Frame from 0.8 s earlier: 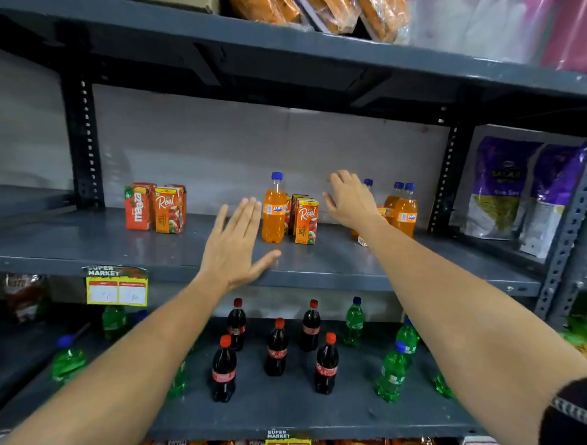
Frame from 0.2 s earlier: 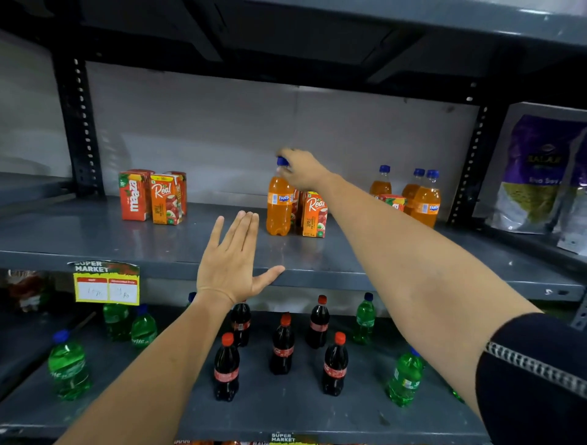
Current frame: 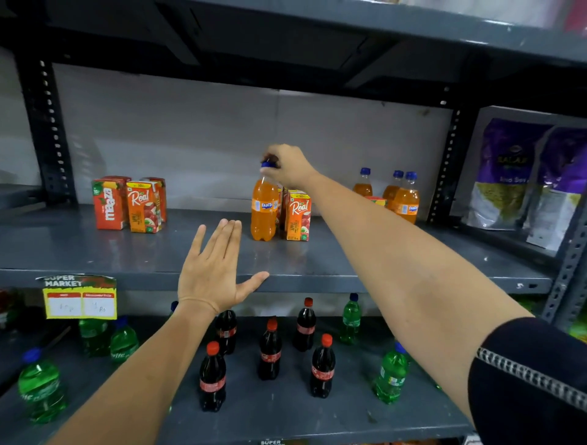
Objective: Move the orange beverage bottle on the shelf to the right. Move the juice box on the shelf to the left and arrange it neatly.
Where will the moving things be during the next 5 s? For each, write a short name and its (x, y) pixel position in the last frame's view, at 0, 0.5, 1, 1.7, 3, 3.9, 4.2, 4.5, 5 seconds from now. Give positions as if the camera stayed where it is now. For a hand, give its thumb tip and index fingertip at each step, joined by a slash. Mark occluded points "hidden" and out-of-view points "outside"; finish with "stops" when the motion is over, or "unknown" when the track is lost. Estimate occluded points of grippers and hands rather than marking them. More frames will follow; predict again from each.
orange Fanta bottle: (265, 205) (351, 209) stops
red Maaza juice box: (377, 203) (377, 203) (377, 203) (311, 233) (178, 211) (178, 211) (178, 211) (173, 209) (134, 204)
orange Real juice box: (144, 206) (144, 206) (144, 206) (144, 206) (165, 217) (263, 216) stops
left hand: (264, 265)/(230, 229) (364, 274)/(328, 226) (368, 270)/(329, 228) (234, 275)/(191, 226) (153, 270)/(125, 241) (258, 267)/(222, 243) (184, 275)/(144, 238) (144, 282)/(119, 233) (121, 244)/(113, 215)
right hand: (266, 170)/(267, 163) (350, 170)/(352, 167) (366, 192)/(362, 175) (308, 215)/(301, 204) (163, 195)/(166, 186) (257, 196)/(259, 181) (206, 191)/(209, 175) (178, 208)/(179, 182) (140, 204)/(150, 178)

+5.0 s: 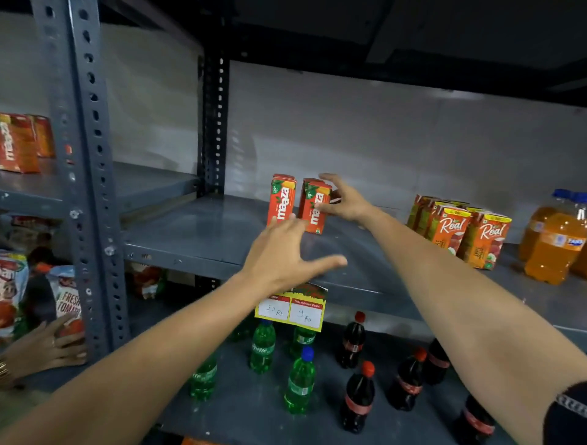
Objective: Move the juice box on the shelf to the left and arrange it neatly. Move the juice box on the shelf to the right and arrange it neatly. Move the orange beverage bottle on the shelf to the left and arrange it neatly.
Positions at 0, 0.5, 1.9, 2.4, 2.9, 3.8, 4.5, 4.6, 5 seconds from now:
orange Fanta bottle: (559, 242) (559, 242) (559, 242) (559, 242) (559, 242) (559, 242) (576, 241) (583, 241) outside
left hand: (346, 258)/(311, 220) (285, 215)/(271, 199) (335, 226)/(321, 227) (458, 255)/(429, 237) (459, 253)/(434, 240) (544, 291)/(529, 285) (583, 273)/(539, 256) outside/(548, 256) outside/(552, 260)
right hand: (316, 208)/(321, 181) (315, 217)/(324, 203) (399, 253)/(414, 260) (486, 257)/(509, 239) (485, 257)/(487, 242) outside outside outside outside

